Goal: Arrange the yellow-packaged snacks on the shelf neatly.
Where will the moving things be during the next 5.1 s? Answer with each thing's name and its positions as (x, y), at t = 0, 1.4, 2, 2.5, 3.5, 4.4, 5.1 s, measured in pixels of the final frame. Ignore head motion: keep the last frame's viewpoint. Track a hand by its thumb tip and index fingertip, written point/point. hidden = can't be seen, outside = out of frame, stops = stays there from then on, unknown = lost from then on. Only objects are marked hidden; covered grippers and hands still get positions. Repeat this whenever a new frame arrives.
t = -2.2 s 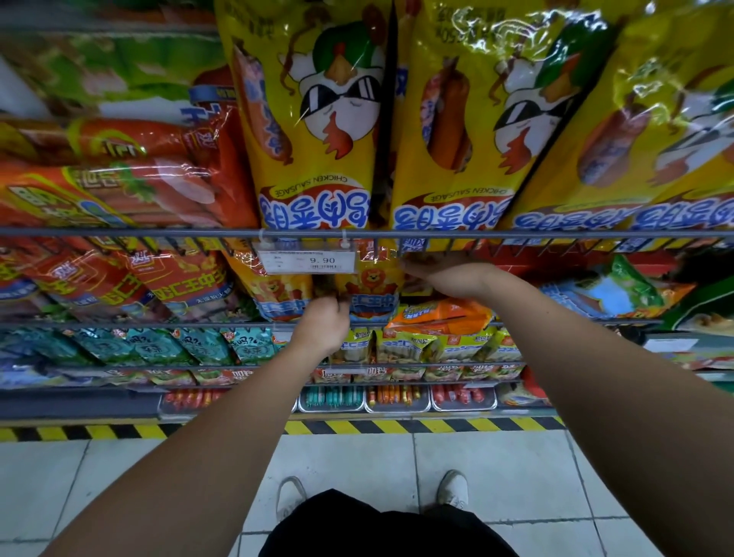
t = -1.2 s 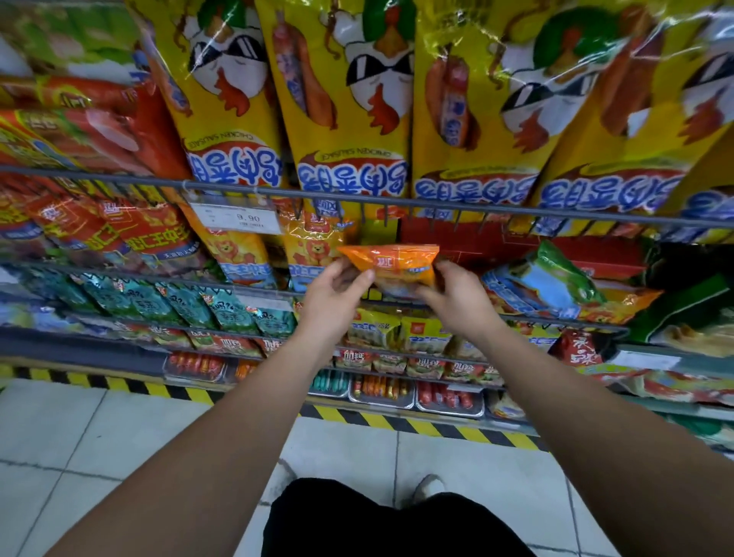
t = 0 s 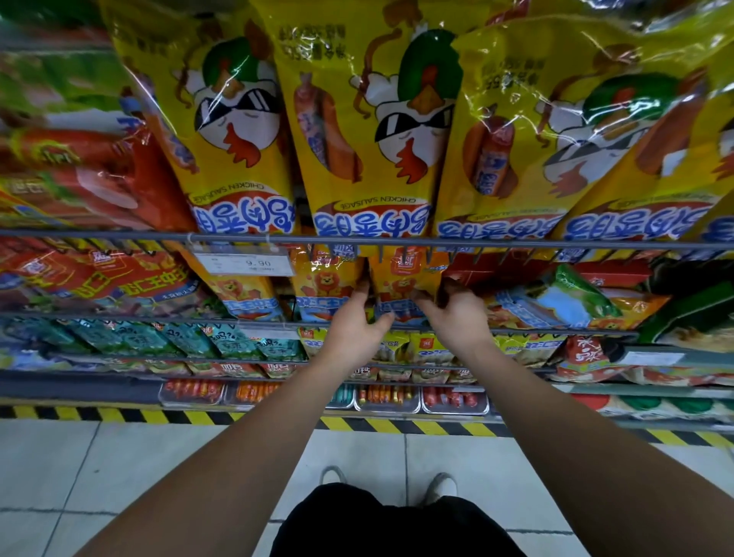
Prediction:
orange lion sausage pack: (550, 301) (536, 302) (541, 307) (541, 333) (533, 352) (558, 304) (497, 294)
left hand: (395, 308)/(375, 280) (499, 314)/(473, 284) (529, 333)/(511, 301) (522, 367)/(515, 327) (558, 381)/(518, 336) (549, 346)/(523, 301) (488, 313)/(472, 293)
right hand: (413, 292)/(431, 308) (549, 312)/(576, 286) (570, 316)/(565, 281) (571, 319)/(591, 278) (536, 386)/(535, 340) (561, 334)/(575, 307) (504, 317)/(515, 295)

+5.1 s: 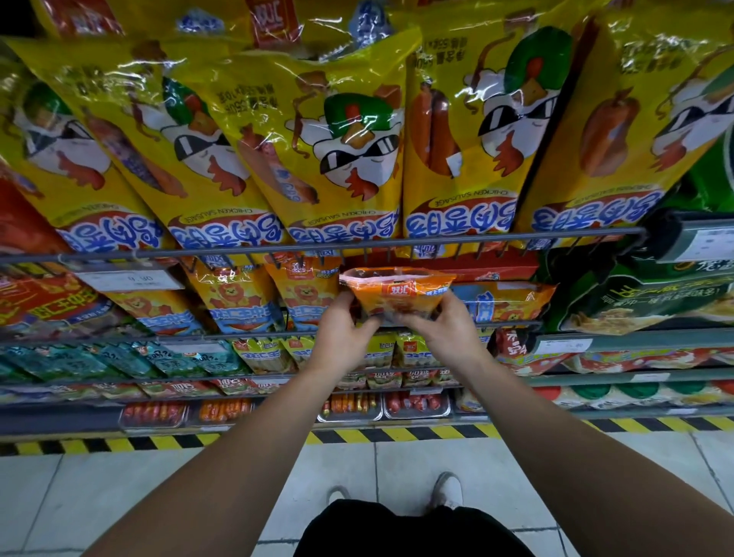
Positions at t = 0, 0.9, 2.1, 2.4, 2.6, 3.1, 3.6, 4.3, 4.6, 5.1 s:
orange lion sausage pack: (397, 294) (388, 286) (381, 291) stops
orange lion sausage pack: (502, 302) (502, 302) (513, 301) (517, 301) (515, 300) (503, 292) (518, 286) (498, 277) (496, 278) (486, 280)
left hand: (385, 312)/(373, 295) (368, 296)/(369, 318) (484, 307)/(479, 273) (486, 311)/(479, 277) (485, 312)/(476, 282) (479, 304)/(463, 266) (485, 299)/(463, 269) (484, 289)/(449, 267) (488, 287)/(451, 276) (481, 301)/(459, 301)
right hand: (395, 314)/(406, 293) (397, 292)/(410, 307) (530, 310)/(539, 309) (539, 298)/(539, 310) (535, 297)/(535, 308) (526, 288)/(533, 284) (531, 299)/(573, 283) (497, 294)/(498, 288) (503, 289)/(507, 283) (495, 296)/(503, 294)

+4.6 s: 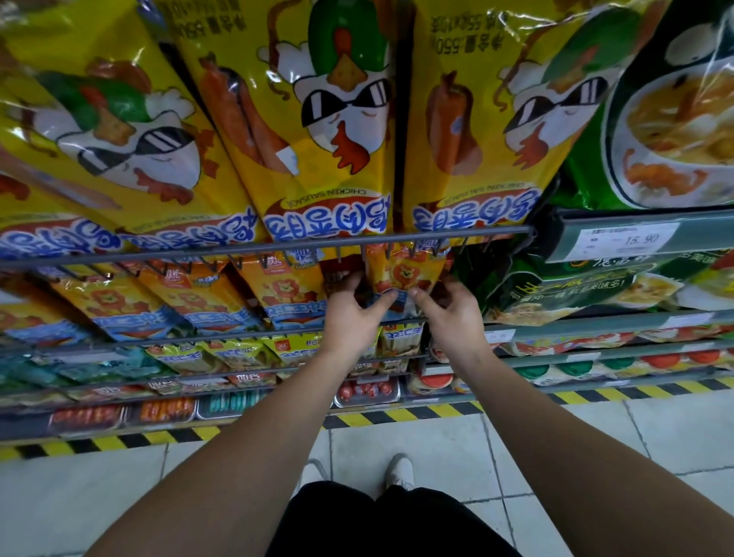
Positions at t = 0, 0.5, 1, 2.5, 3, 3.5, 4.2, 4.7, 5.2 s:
orange lion sausage pack: (404, 276) (398, 277) (399, 282) (402, 291) stops
yellow chicken sausage bag: (499, 115) (499, 115) (499, 115) (492, 137) (539, 92) (562, 114) (416, 241) (346, 332) (610, 105)
left hand: (396, 285)/(365, 272) (394, 298)/(375, 298) (392, 310)/(360, 295) (475, 174)/(426, 49) (482, 179)/(440, 57) (466, 276)/(430, 212) (304, 303)/(265, 172) (336, 342)/(320, 114) (540, 163)/outside
right hand: (413, 286)/(419, 279) (409, 293)/(422, 288) (422, 310)/(433, 297) (507, 132)/(579, 62) (590, 69)/outside (676, 86)/outside (604, 209)/outside (316, 366)/(354, 263) (705, 134)/(684, 49)

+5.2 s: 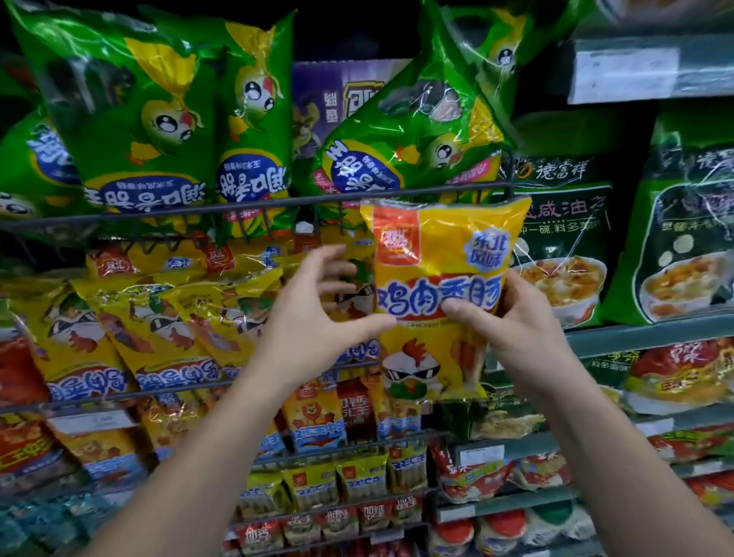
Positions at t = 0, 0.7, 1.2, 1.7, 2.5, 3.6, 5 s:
yellow chicken sausage bag: (436, 299) (452, 272) (445, 281) (446, 282) (451, 284) (429, 281) (429, 281)
yellow chicken sausage bag: (350, 293) (350, 293) (350, 293) (350, 293) (350, 293) (325, 303) (347, 292)
left hand: (402, 318)/(354, 241) (420, 300)/(409, 269) (421, 310)/(408, 280) (426, 287)/(393, 286) (431, 295)/(405, 314) (288, 332)/(287, 342) (318, 374)/(301, 345)
right hand: (445, 308)/(452, 283) (448, 289)/(452, 255) (435, 295)/(444, 265) (449, 290)/(466, 269) (451, 298)/(468, 292) (323, 305)/(380, 254) (356, 301)/(385, 277)

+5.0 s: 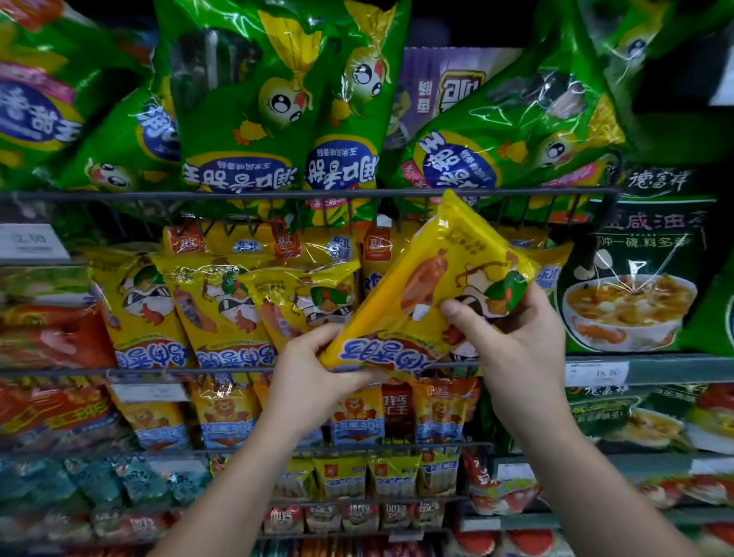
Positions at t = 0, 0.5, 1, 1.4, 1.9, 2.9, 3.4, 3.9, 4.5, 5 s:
yellow chicken sausage bag: (434, 293) (415, 317) (397, 355) (411, 383) (429, 320) (424, 284) (412, 304) (410, 295) (421, 297) (424, 294)
left hand: (385, 373)/(369, 341) (357, 349)/(328, 326) (373, 336)/(356, 295) (400, 341)/(378, 289) (427, 373)/(403, 299) (408, 322)/(392, 273) (400, 292)/(390, 295) (390, 262)/(386, 267) (397, 272)/(386, 307) (406, 285)/(386, 300)
right hand: (447, 303)/(472, 280) (468, 324)/(466, 341) (444, 348)/(465, 314) (385, 389)/(392, 339) (419, 318)/(436, 286) (410, 293)/(426, 283) (409, 292)/(423, 294) (427, 270)/(447, 248) (419, 305)/(466, 254) (440, 328)/(459, 273)

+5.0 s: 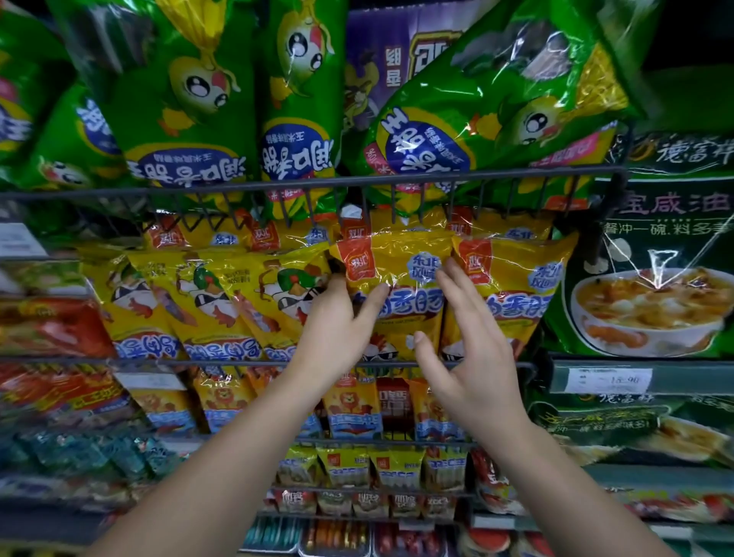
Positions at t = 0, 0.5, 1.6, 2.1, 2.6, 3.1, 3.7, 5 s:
yellow chicken sausage bag: (281, 301) (281, 301) (296, 316) (316, 287) (333, 297) (311, 315) (267, 330) (289, 276)
left hand: (384, 281)/(364, 297) (327, 319)/(310, 299) (258, 329)/(246, 308) (252, 350)/(243, 302) (253, 368)/(260, 344) (219, 328)/(228, 303) (223, 313)/(212, 287) (266, 317)/(243, 253)
right hand: (417, 330)/(439, 269) (424, 326)/(436, 278) (279, 321)/(312, 288) (279, 275)/(326, 264) (357, 291)/(379, 281) (350, 330)/(350, 344) (291, 330)/(323, 303) (253, 284)/(274, 247)

